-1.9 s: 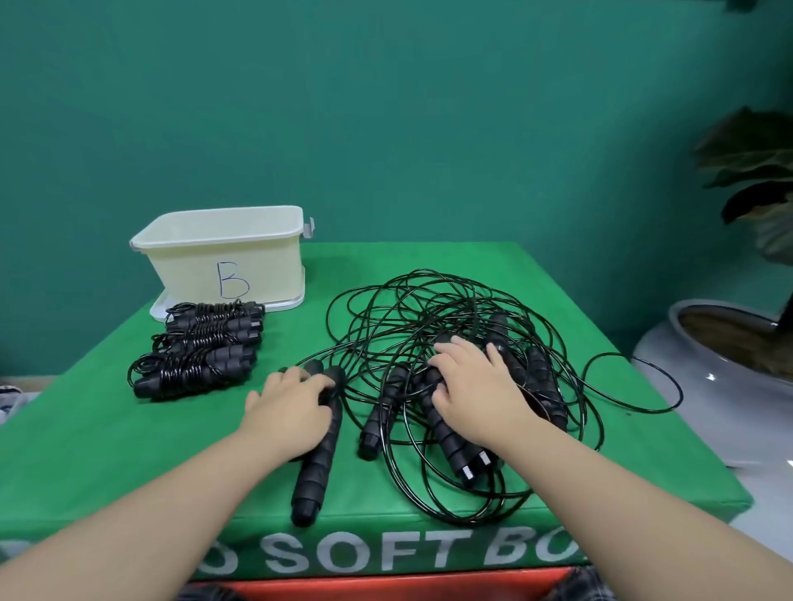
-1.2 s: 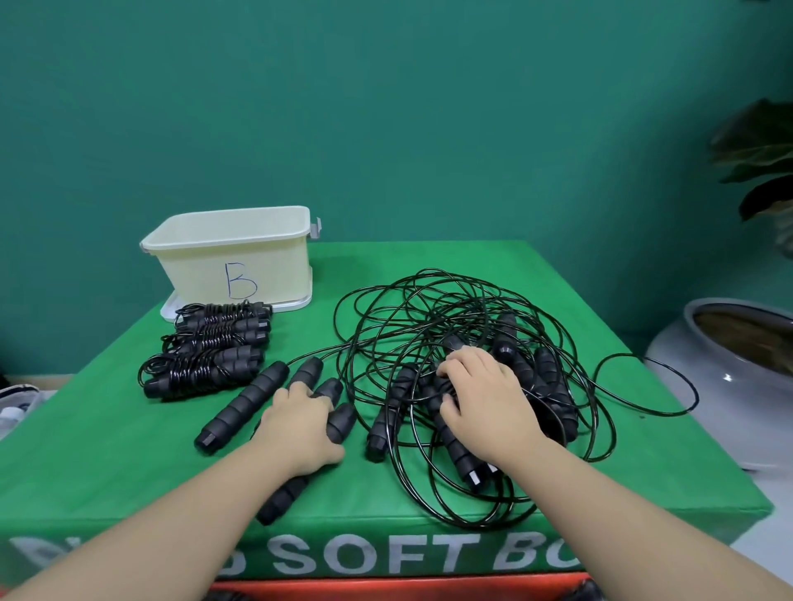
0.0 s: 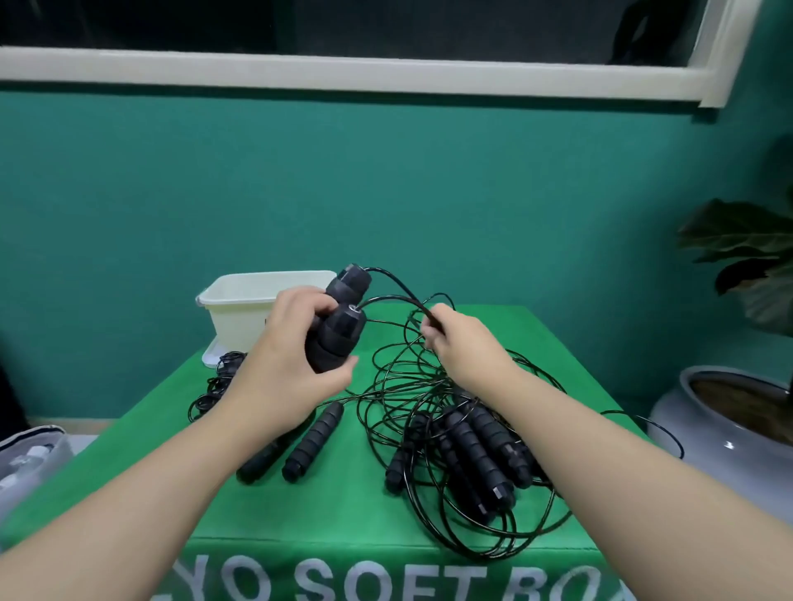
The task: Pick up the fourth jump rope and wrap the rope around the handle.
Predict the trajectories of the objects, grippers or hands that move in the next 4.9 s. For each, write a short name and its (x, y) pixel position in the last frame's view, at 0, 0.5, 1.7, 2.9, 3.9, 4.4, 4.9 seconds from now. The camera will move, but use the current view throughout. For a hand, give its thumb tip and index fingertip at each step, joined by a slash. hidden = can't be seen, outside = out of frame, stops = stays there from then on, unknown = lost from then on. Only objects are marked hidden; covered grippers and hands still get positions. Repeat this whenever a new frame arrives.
black jump rope with foam handles: (325, 353) (323, 367) (276, 522) outside (251, 532) (242, 571) outside
left hand: (358, 362)/(345, 316) (376, 363)/(340, 300) (324, 504)/(288, 417) (268, 589)/(238, 513) (299, 519)/(244, 445) (280, 564)/(244, 469) (276, 580)/(222, 508)
right hand: (426, 322)/(427, 332) (521, 310)/(510, 311) (380, 399)/(390, 405) (420, 506)/(386, 444) (451, 260)/(420, 245) (320, 459)/(310, 425) (229, 576)/(229, 576)

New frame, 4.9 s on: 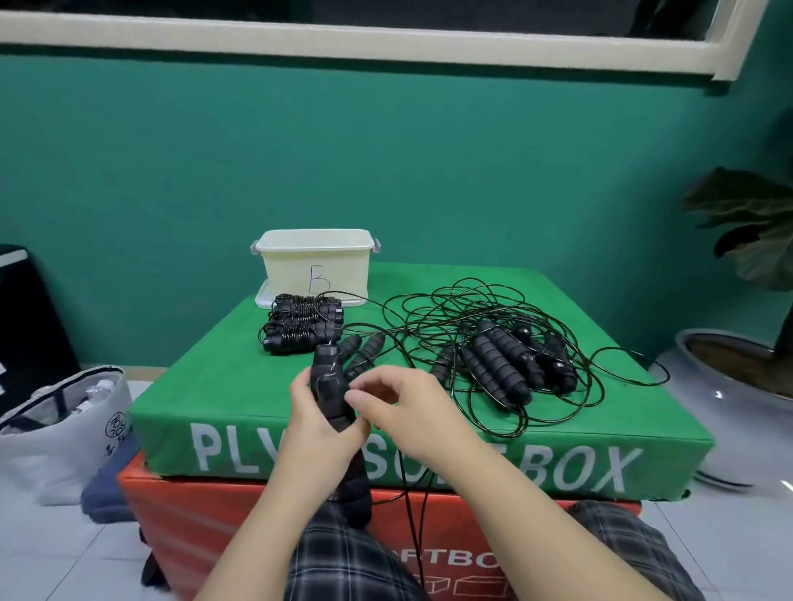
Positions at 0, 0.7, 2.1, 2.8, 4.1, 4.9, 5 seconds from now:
black jump rope with foam handles: (338, 427) (387, 423) (373, 385) (401, 386) (462, 348) (445, 345) (422, 365)
left hand: (370, 411)/(329, 366) (385, 389)/(389, 374) (374, 373)/(377, 364) (324, 364)/(310, 417) (408, 437)/(433, 413) (290, 382)/(232, 425) (265, 362)/(244, 409)
right hand: (347, 395)/(347, 395) (403, 368)/(402, 341) (398, 420)/(398, 379) (440, 400)/(417, 351) (412, 376)/(425, 374) (419, 396)/(416, 381) (414, 407)/(406, 391)

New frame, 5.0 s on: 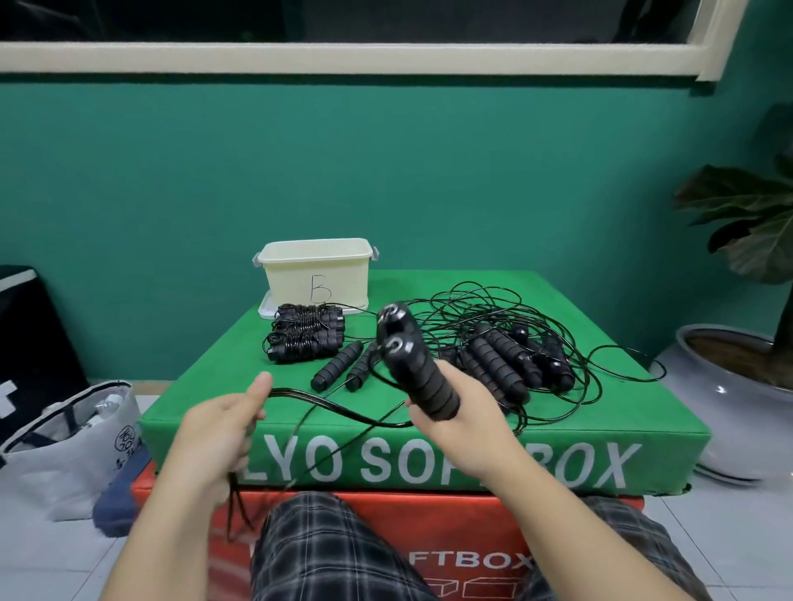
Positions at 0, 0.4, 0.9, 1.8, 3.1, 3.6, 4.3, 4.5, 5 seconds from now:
black jump rope with foam handles: (419, 368) (370, 458) (374, 450) (389, 356) (350, 359) (358, 342) (350, 365) (346, 366) (370, 359)
left hand: (270, 370)/(252, 415) (267, 372)/(295, 389) (322, 386)/(335, 421) (386, 422)/(405, 403) (361, 397)/(344, 441) (365, 389)/(383, 397) (354, 387)/(366, 438) (363, 395)/(335, 446) (386, 395)/(384, 385)
right hand: (413, 408)/(404, 392) (398, 462)/(374, 425) (416, 455)/(405, 427) (413, 391)/(436, 375) (374, 356)/(397, 355) (372, 388)/(400, 355) (393, 355)/(391, 388) (395, 361)/(405, 349) (379, 420)/(401, 331)

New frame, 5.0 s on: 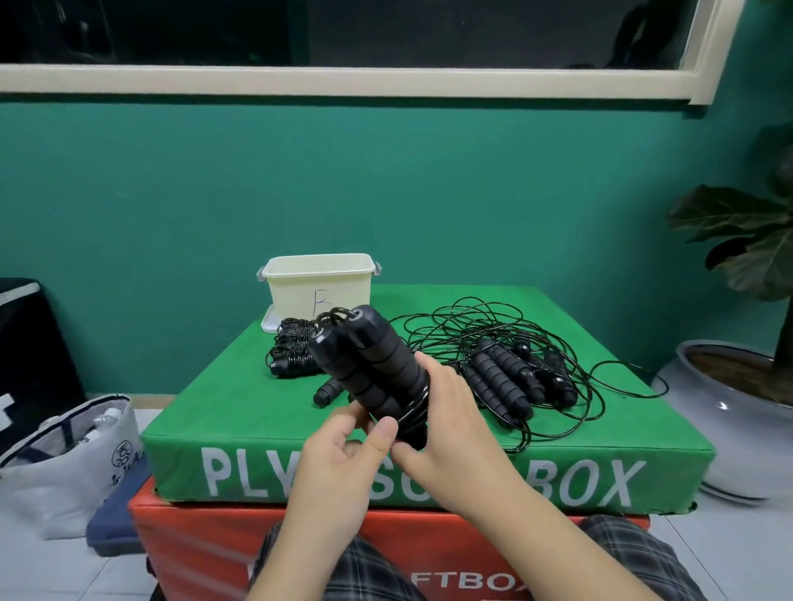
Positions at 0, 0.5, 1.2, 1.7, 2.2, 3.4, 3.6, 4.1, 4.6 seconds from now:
black jump rope with foam handles: (377, 374) (372, 373) (386, 372) (361, 393) (378, 379) (358, 384) (361, 390) (379, 382) (377, 372)
left hand: (392, 411)/(391, 401) (400, 424)/(397, 391) (373, 417)/(388, 423) (338, 425)/(377, 409) (360, 414)/(375, 414) (370, 407)/(339, 412) (358, 406)/(320, 430) (371, 421)/(344, 423) (358, 406)/(333, 402)
right hand: (385, 436)/(407, 347) (364, 434)/(393, 332) (401, 418)/(417, 368) (387, 428)/(374, 411) (418, 378)/(390, 344) (394, 383)/(387, 364) (380, 400)/(363, 365) (375, 427)/(396, 345) (392, 400)/(386, 363)

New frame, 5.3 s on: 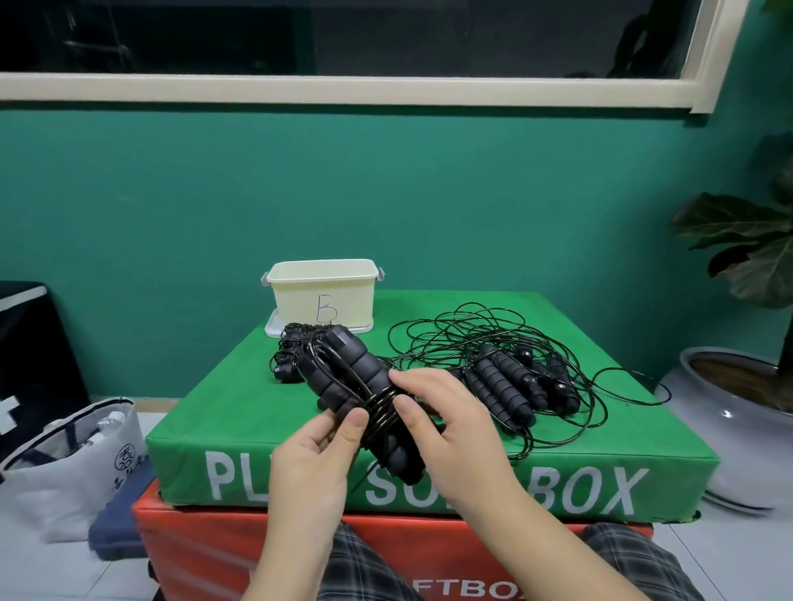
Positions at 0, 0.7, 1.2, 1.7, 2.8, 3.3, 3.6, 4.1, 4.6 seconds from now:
black jump rope with foam handles: (364, 399) (395, 379) (410, 374) (378, 395) (390, 388) (390, 392) (394, 389) (376, 408) (374, 398)
left hand: (365, 405)/(371, 408) (383, 413)/(380, 386) (379, 416)/(394, 423) (369, 416)/(369, 406) (378, 425)/(402, 443) (373, 423)/(383, 451) (375, 412)/(390, 449) (354, 416)/(347, 474) (355, 417)/(368, 474)
right hand: (398, 395)/(379, 373) (391, 409)/(414, 345) (408, 398)/(409, 353) (395, 408)/(382, 369) (384, 430)/(400, 355) (389, 423)/(392, 372) (402, 410)/(394, 370) (395, 397)/(378, 369) (362, 455)/(372, 351)

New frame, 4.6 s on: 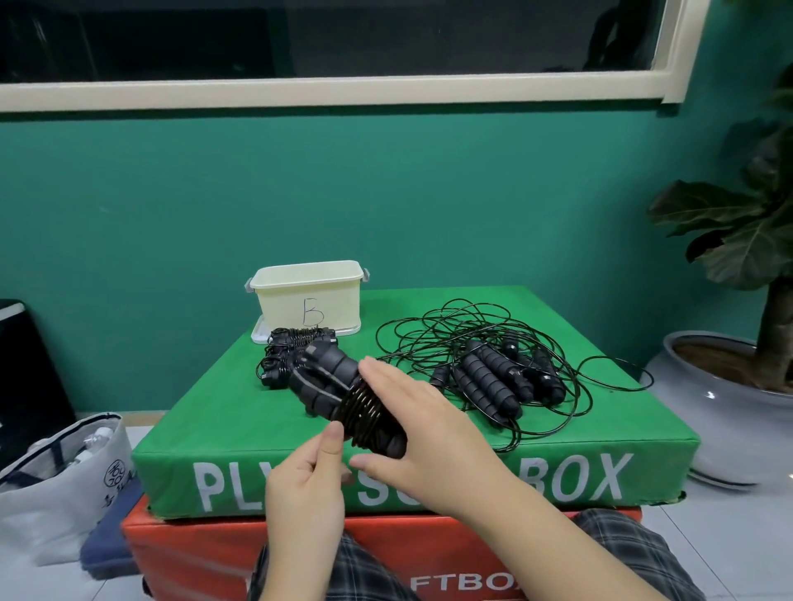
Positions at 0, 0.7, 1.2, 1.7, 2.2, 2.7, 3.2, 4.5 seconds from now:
black jump rope with foam handles: (354, 400) (382, 381) (360, 404) (370, 406) (367, 393) (381, 377) (366, 396) (365, 386)
left hand: (336, 420)/(352, 477) (352, 427)/(369, 412) (349, 418)/(335, 404) (347, 420)/(353, 406) (353, 424)/(366, 429) (348, 424)/(353, 394) (326, 423)/(347, 428) (353, 422)/(371, 420)
right hand: (345, 458)/(351, 354) (376, 418)/(386, 370) (370, 425)/(368, 385) (396, 390)/(370, 374) (360, 439)/(381, 340) (383, 398)/(383, 344) (384, 400)/(366, 361) (368, 421)/(371, 341)

